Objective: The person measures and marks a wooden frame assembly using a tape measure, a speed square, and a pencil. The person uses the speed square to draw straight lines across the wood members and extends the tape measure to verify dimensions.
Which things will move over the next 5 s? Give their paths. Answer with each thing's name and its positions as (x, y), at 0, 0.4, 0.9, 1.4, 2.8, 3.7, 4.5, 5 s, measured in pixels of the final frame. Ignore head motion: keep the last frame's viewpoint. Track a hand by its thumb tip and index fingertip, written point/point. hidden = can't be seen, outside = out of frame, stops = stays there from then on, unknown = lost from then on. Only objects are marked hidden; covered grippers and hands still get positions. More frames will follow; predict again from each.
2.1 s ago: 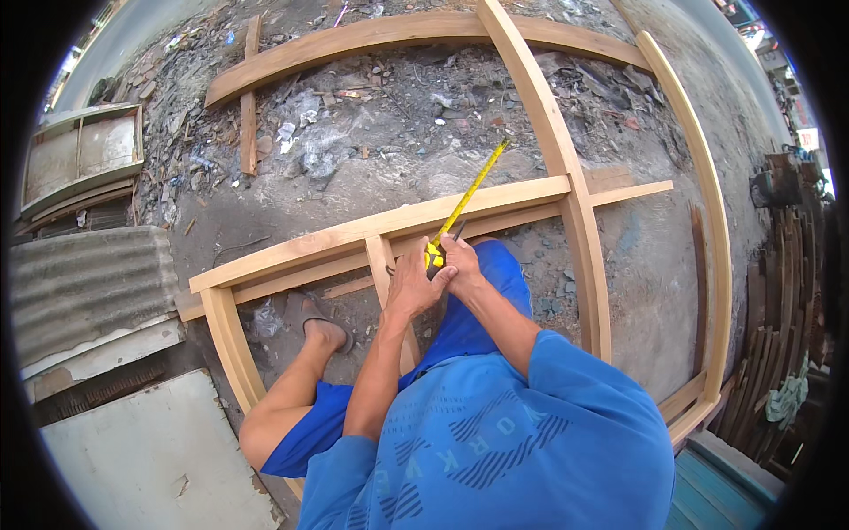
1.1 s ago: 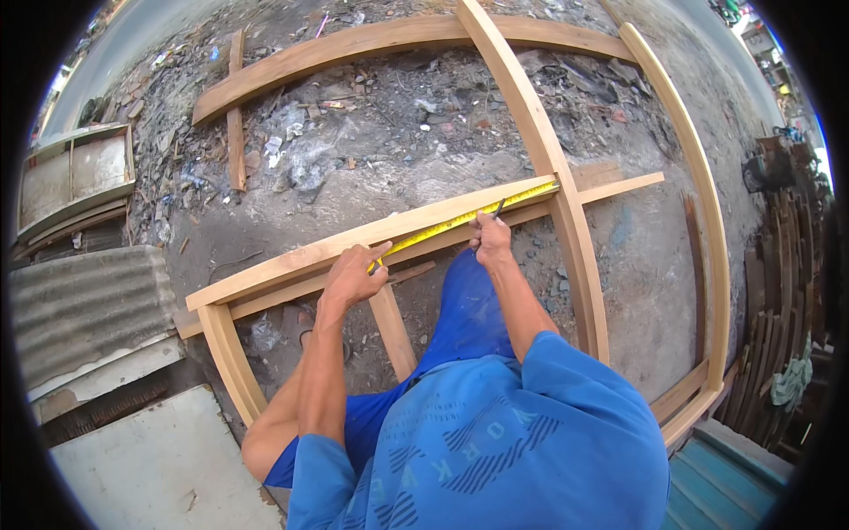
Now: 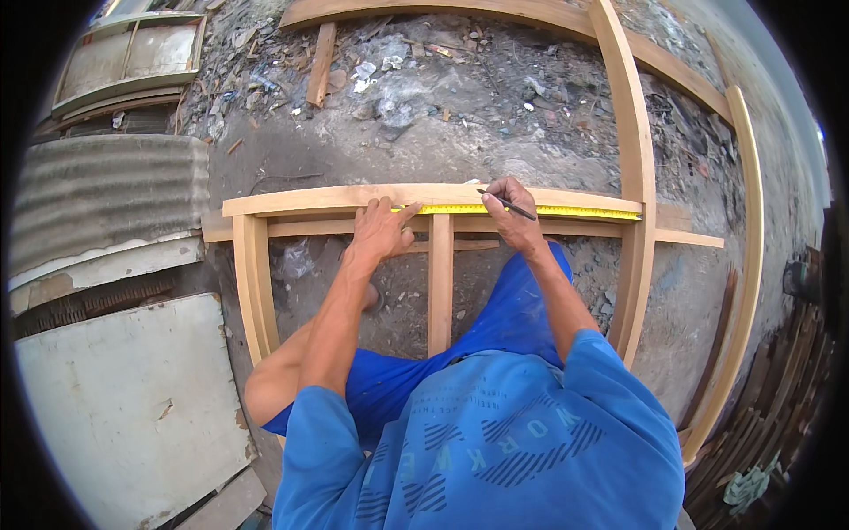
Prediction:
yellow and black tape measure: (399, 219) (399, 223) (400, 225) (399, 224) (400, 222) (479, 266) (467, 274) (460, 273)
dark pencil: (509, 205) (482, 210) (480, 211) (478, 210) (523, 230) hidden hidden (482, 211)
left hand: (405, 235)/(416, 207) (405, 237)/(413, 209) (406, 238)/(414, 209) (406, 237)/(415, 209) (402, 235)/(412, 208) (472, 255)/(449, 218) (454, 264)/(435, 220) (204, 374)/(174, 336)
right hand: (487, 194)/(486, 192) (461, 208)/(462, 204) (459, 209)/(459, 207) (459, 209)/(460, 208) (507, 215)/(503, 208) (487, 235)/(481, 237) (474, 249)/(474, 252) (475, 198)/(476, 181)

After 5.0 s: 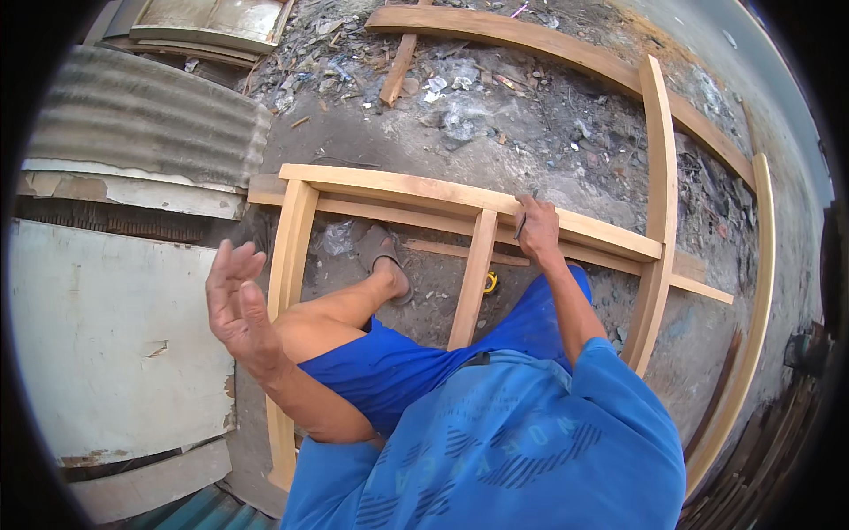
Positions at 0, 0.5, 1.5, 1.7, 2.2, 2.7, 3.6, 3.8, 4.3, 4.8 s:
dark pencil: (520, 227) (527, 212) (504, 194) (456, 203) (482, 191) (473, 241) (501, 248) (496, 245) stops
metal try square: hidden (359, 350) (303, 292) (352, 208) (504, 172) (462, 203) (479, 225) (481, 227) stops
left hand: (246, 284)/(225, 244) (350, 382)/(353, 379) (314, 338)/(304, 337) (325, 260)/(313, 250) (430, 181)/(442, 167) (434, 187)/(438, 186) (464, 209)/(478, 196) (463, 217)/(482, 206) (466, 219)/(488, 208) (465, 218)/(490, 209)
right hand: (517, 213)/(519, 199) (520, 209)/(517, 190) (492, 198)/(486, 193) (433, 209)/(436, 200) (451, 206)/(456, 202) (469, 242)/(470, 244) (490, 250)/(495, 251) (488, 247)/(492, 242) stops

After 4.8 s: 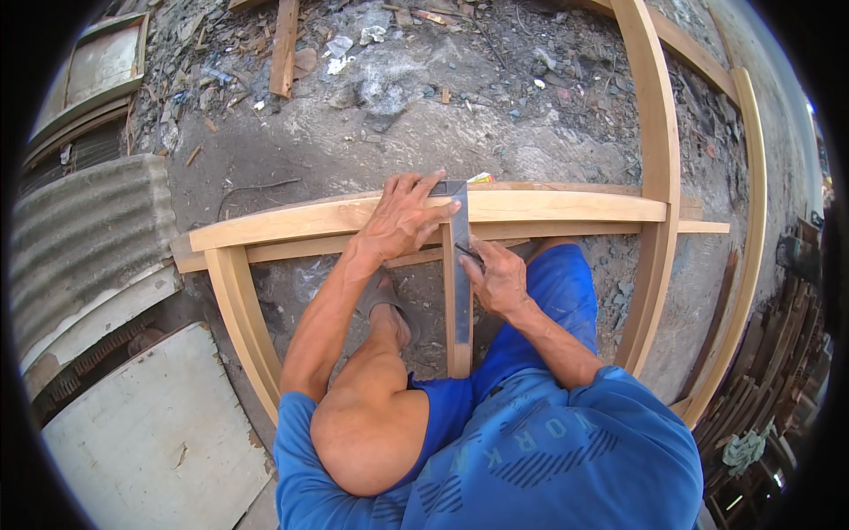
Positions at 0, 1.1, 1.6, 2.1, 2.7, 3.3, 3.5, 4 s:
dark pencil: (470, 254) (505, 244) (502, 251) (502, 250) (498, 247) (497, 245) (497, 243) (499, 254)
right hand: (467, 262)/(472, 242) (492, 243)/(496, 230) (496, 251)/(497, 236) (497, 251)/(497, 236) (492, 249)/(493, 234) (493, 247)/(494, 232) (490, 246)/(491, 232) (493, 253)/(492, 247)

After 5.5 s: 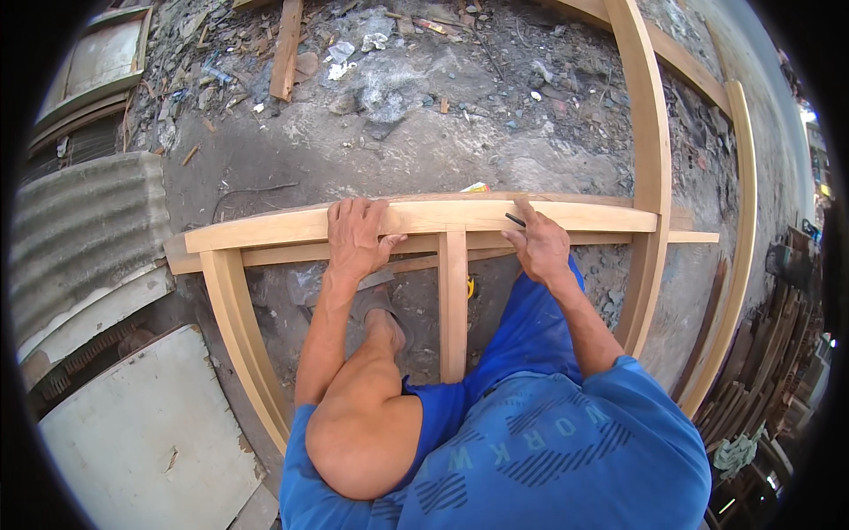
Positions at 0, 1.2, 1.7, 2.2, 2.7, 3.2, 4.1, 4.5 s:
metal try square: (371, 281) (342, 288) (327, 294) (413, 226) (417, 241) (437, 241) stops
left hand: (403, 238)/(386, 204) (327, 319)/(309, 320) (287, 299)/(282, 290) (382, 181)/(372, 177) (393, 233)/(409, 208) (404, 234)/(433, 217) stops

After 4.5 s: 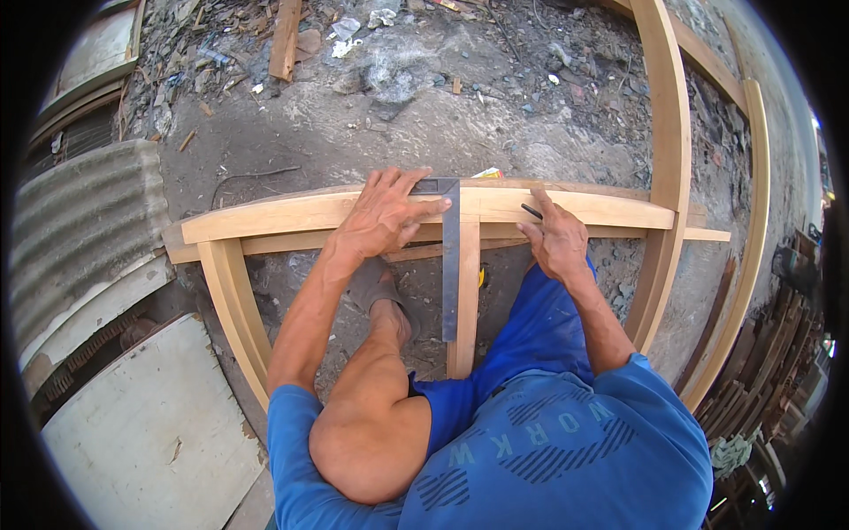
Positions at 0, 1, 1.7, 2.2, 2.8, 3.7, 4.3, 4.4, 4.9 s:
dark pencil: (533, 212) (534, 210) (506, 239) (491, 243) (539, 224) (510, 190) (481, 244) (477, 251) (435, 255)
metal try square: (451, 231) (451, 231) (452, 230) (452, 230) (439, 226) (322, 264) hidden hidden hidden
left hand: (409, 223)/(448, 207) (412, 221)/(448, 206) (413, 223)/(448, 206) (414, 222)/(446, 206) (408, 213)/(428, 184) (282, 283)/(285, 282) (324, 361)/(331, 359) (331, 359)/(338, 357) (333, 346)/(341, 344)
right hand: (524, 226)/(537, 190) (524, 225)/(539, 191) (499, 242)/(499, 226) (484, 247)/(483, 232) (525, 218)/(528, 221) (505, 214)/(516, 182) (486, 282)/(483, 267) (481, 278)/(477, 260) (478, 278)/(478, 258)

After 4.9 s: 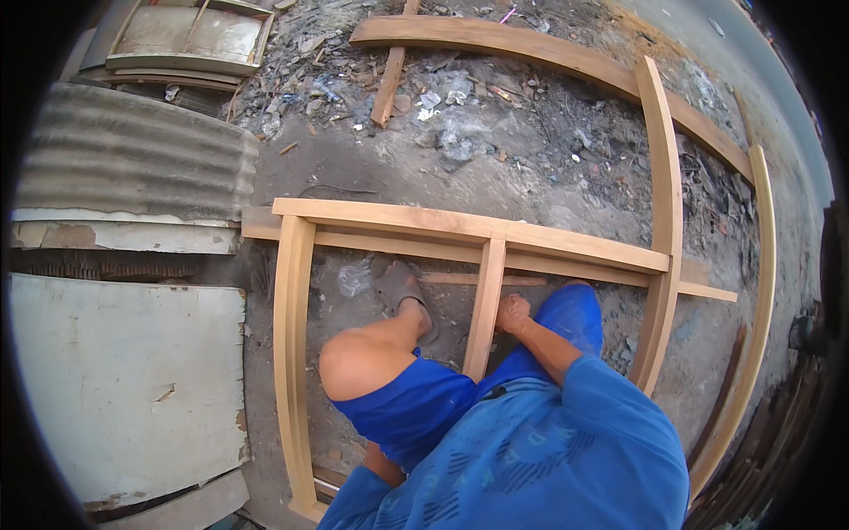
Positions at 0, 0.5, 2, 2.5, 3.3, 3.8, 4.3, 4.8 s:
yellow and black tape measure: (498, 291) (503, 269) (414, 284) (423, 289) (514, 298) (490, 291) (469, 284) (469, 284)
dark pencil: (466, 281) (419, 265) (407, 271) (414, 275) (526, 282) hidden hidden hidden
left hand: (358, 352)/(365, 354) (422, 270)/(428, 265) (413, 275)/(408, 265) (413, 280)/(409, 278) (461, 229)/(461, 202) (491, 247)/(484, 222) (478, 236)/(482, 223) (482, 239)/(483, 222)
right hand: (498, 319)/(501, 303) (501, 294)/(502, 250) (410, 297)/(417, 260) (415, 304)/(430, 278) (510, 279)/(520, 285) (505, 277)/(506, 290) (501, 282)/(493, 289) (499, 277)/(491, 284)

